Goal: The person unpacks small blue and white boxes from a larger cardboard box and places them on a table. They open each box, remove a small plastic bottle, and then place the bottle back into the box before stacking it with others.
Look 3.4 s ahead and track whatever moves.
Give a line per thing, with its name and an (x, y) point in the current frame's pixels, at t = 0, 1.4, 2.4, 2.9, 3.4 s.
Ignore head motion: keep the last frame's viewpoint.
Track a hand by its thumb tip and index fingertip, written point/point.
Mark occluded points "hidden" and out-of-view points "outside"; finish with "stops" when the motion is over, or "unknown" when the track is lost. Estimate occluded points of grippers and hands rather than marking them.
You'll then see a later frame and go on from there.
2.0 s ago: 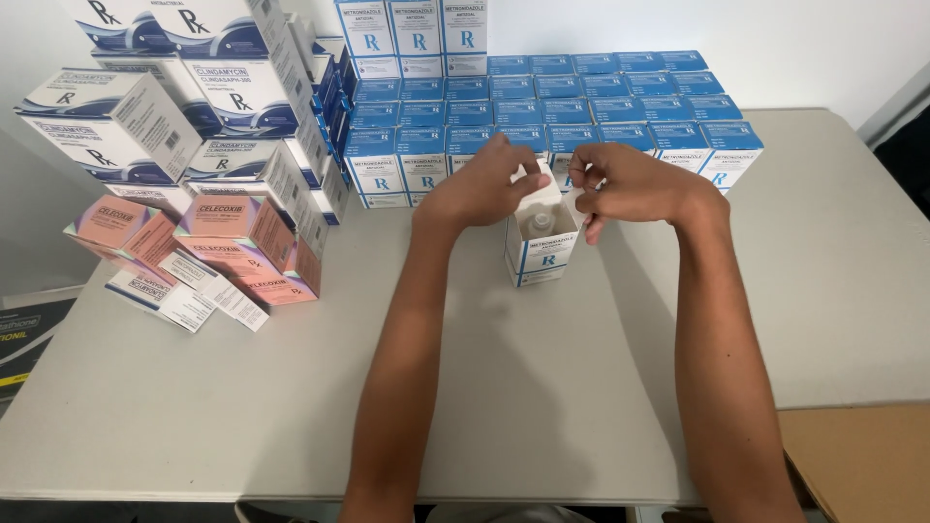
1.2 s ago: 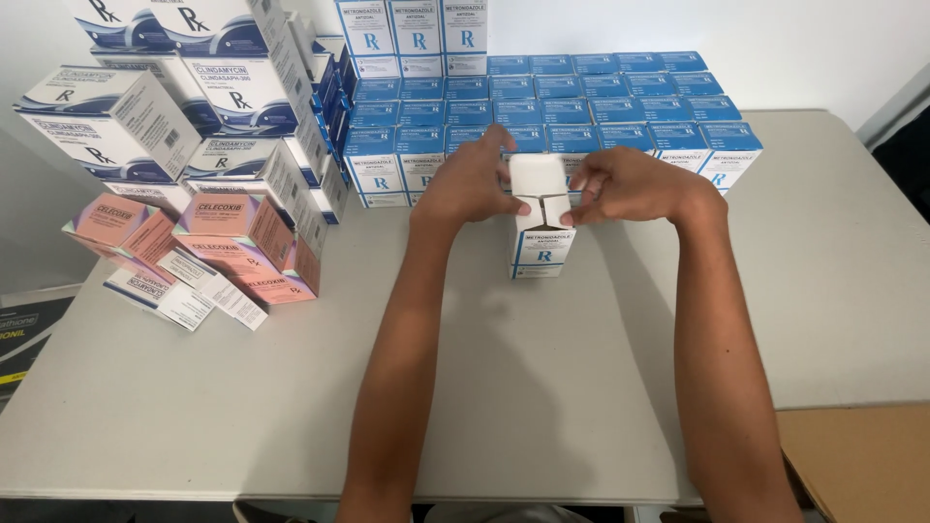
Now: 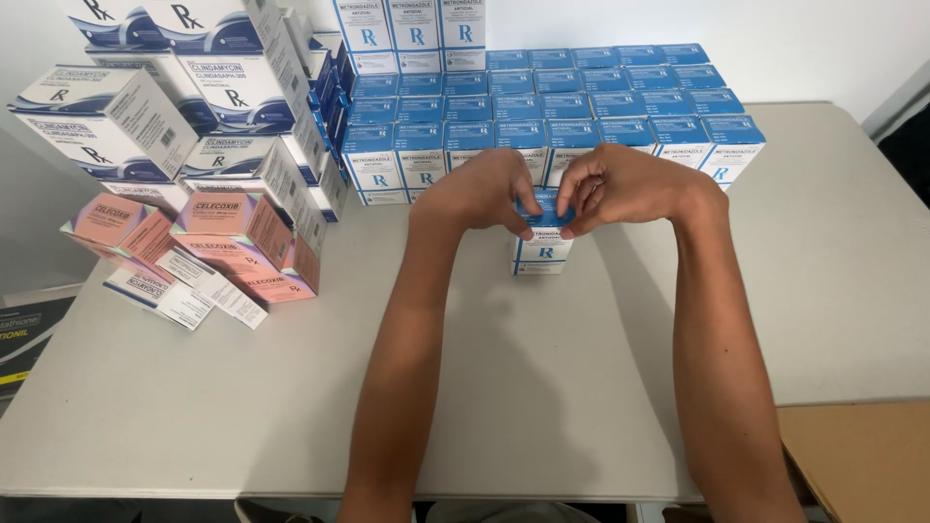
blue and white Metronidazole box: (542, 238) (545, 9) (531, 26) (542, 27) (542, 27)
left hand: (526, 246)/(533, 217) outside (498, 33)/outside (656, 60)/outside outside
right hand: (569, 239)/(565, 221) (546, 19)/outside (529, 62)/(551, 11) (677, 66)/(712, 7) outside

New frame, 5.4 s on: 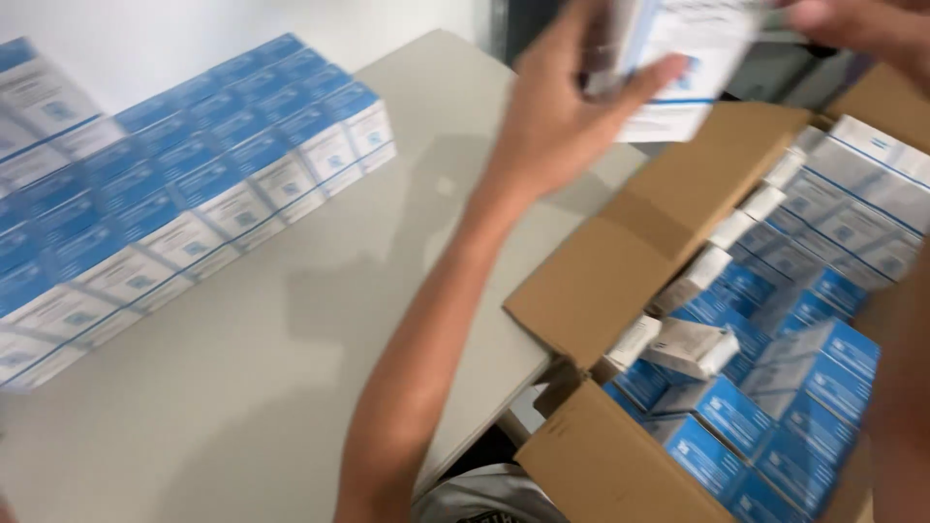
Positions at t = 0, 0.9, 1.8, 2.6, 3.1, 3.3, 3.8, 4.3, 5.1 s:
blue and white Metronidazole box: (677, 61) (222, 243) (246, 243) (252, 257) (252, 253) (247, 257) (229, 268) (233, 260) (233, 256)
left hand: (678, 83)/(640, 10) (192, 244)/(192, 225) (199, 240)/(209, 229) (199, 240)/(228, 222) (184, 219)/(182, 213) (213, 247)/(205, 227) (195, 275)/(194, 214) (179, 261)/(200, 224) (163, 254)/(184, 225)
right hand: (853, 91)/(846, 42) (223, 220)/(217, 210) (274, 250)/(238, 201) (288, 257)/(243, 220) (254, 241)/(253, 236) (258, 241)/(252, 240) (268, 266)/(222, 224) (259, 259)/(237, 225) (238, 242)/(245, 231)

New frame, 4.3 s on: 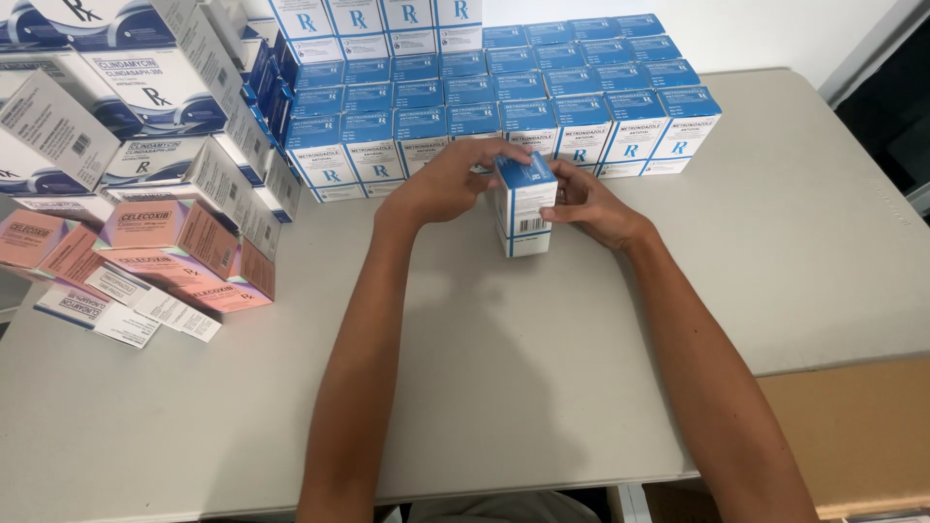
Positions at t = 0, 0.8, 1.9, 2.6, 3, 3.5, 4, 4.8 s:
left hand: (494, 185)/(532, 164) (485, 172)/(510, 157) (506, 232)/(511, 170) (502, 243)/(524, 162) (526, 210)/(531, 184) (516, 227)/(541, 186) (516, 213)/(516, 202) (503, 195)/(495, 185)
right hand: (543, 216)/(532, 176) (533, 192)/(529, 183) (506, 230)/(525, 167) (491, 249)/(502, 169) (565, 197)/(526, 168) (565, 196)/(529, 166) (555, 211)/(521, 187) (566, 191)/(547, 152)

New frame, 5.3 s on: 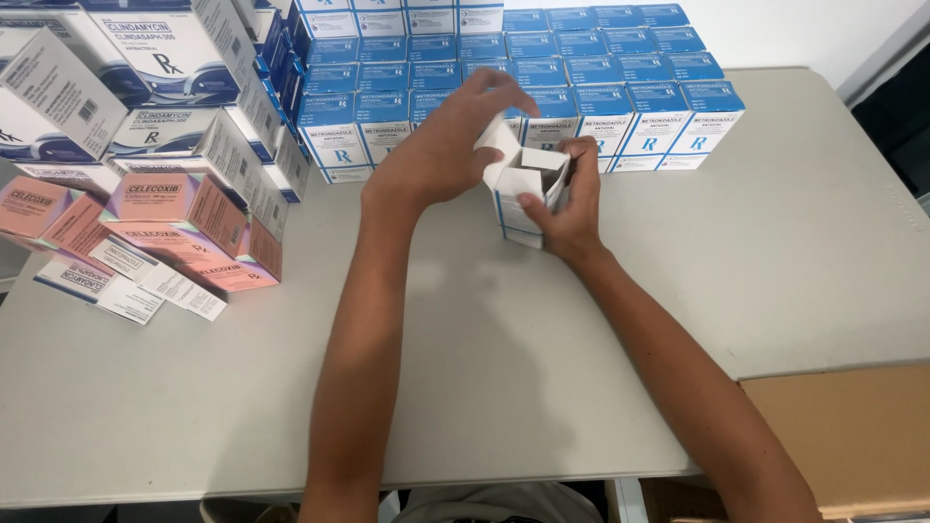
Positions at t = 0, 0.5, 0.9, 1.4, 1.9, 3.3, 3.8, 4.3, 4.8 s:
blue and white Metronidazole box: (527, 199) (509, 201) (512, 203) (509, 200) (512, 201) (512, 206) (508, 205) (508, 204) (516, 212)
left hand: (500, 153)/(530, 108) (483, 102)/(491, 98) (496, 111)/(495, 94) (490, 111)/(493, 106) (499, 110)/(495, 109) (521, 182)/(491, 147) (521, 171)/(507, 161) (459, 182)/(455, 177) (508, 188)/(504, 177)
right hand: (519, 196)/(559, 154) (559, 104)/(560, 90) (510, 106)/(518, 109) (507, 105)/(509, 111) (518, 102)/(532, 119) (515, 175)/(514, 163) (557, 162)/(558, 153) (530, 223)/(561, 198) (534, 238)/(527, 193)

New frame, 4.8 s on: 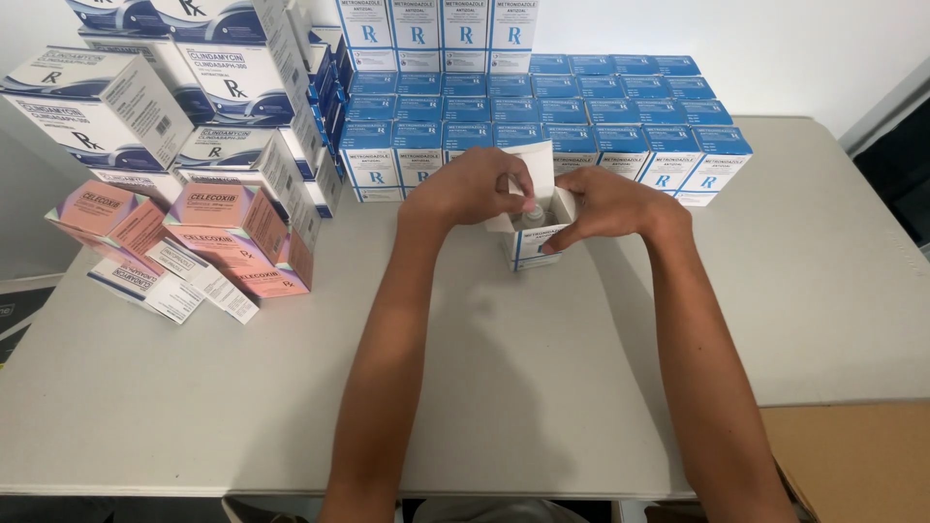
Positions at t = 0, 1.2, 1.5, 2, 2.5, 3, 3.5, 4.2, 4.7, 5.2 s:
blue and white Metronidazole box: (536, 232) (568, 176) (584, 135) (574, 201) (531, 209) stops
small clear plastic bottle: (530, 215) (501, 210) (486, 238) (496, 219) (483, 102) (536, 110) (545, 94) (538, 95) (551, 82) (536, 118)
left hand: (531, 210)/(527, 200) (512, 191)/(496, 164) (488, 240)/(489, 208) (492, 196)/(498, 177) (451, 57)/(448, 45) (503, 68)/(508, 69) (532, 106)/(523, 60) (552, 109)/(542, 87) (526, 99)/(515, 54) (519, 111)/(514, 88)
right hand: (553, 258)/(546, 216) (578, 220)/(566, 149) (582, 175)/(593, 107) (586, 231)/(584, 157) (552, 227)/(561, 158) (544, 162)/(554, 76) (555, 119)/(567, 63) (523, 134)/(563, 81) (535, 129)/(581, 67) (539, 159)/(577, 80)

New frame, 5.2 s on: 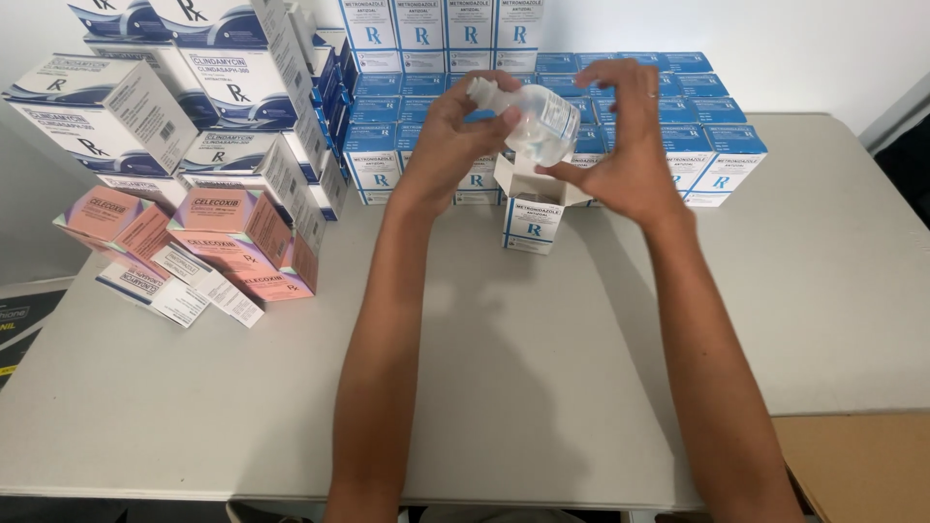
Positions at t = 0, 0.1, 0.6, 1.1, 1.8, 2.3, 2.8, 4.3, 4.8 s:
blue and white Metronidazole box: (533, 216) (533, 216) (563, 180) (595, 135) (605, 140) (561, 182) (526, 201) (534, 204) (538, 212)
small clear plastic bottle: (538, 122) (536, 126) (550, 145) (574, 141) (593, 145) (559, 163) (527, 190) hidden hidden
left hand: (519, 115)/(515, 91) (519, 135)/(514, 100) (526, 170)/(562, 125) (530, 161)/(584, 144) (579, 155)/(598, 141) (552, 127)/(560, 127) (511, 183)/(512, 162) (525, 188)/(538, 171) (528, 193)/(539, 179)
right hand: (541, 164)/(579, 83) (558, 176)/(589, 90) (579, 118)/(576, 122) (622, 79)/(618, 82) (644, 74)/(635, 77) (588, 93)/(586, 96) (548, 148)/(554, 155) (555, 192)/(542, 180) (549, 205)/(555, 188)

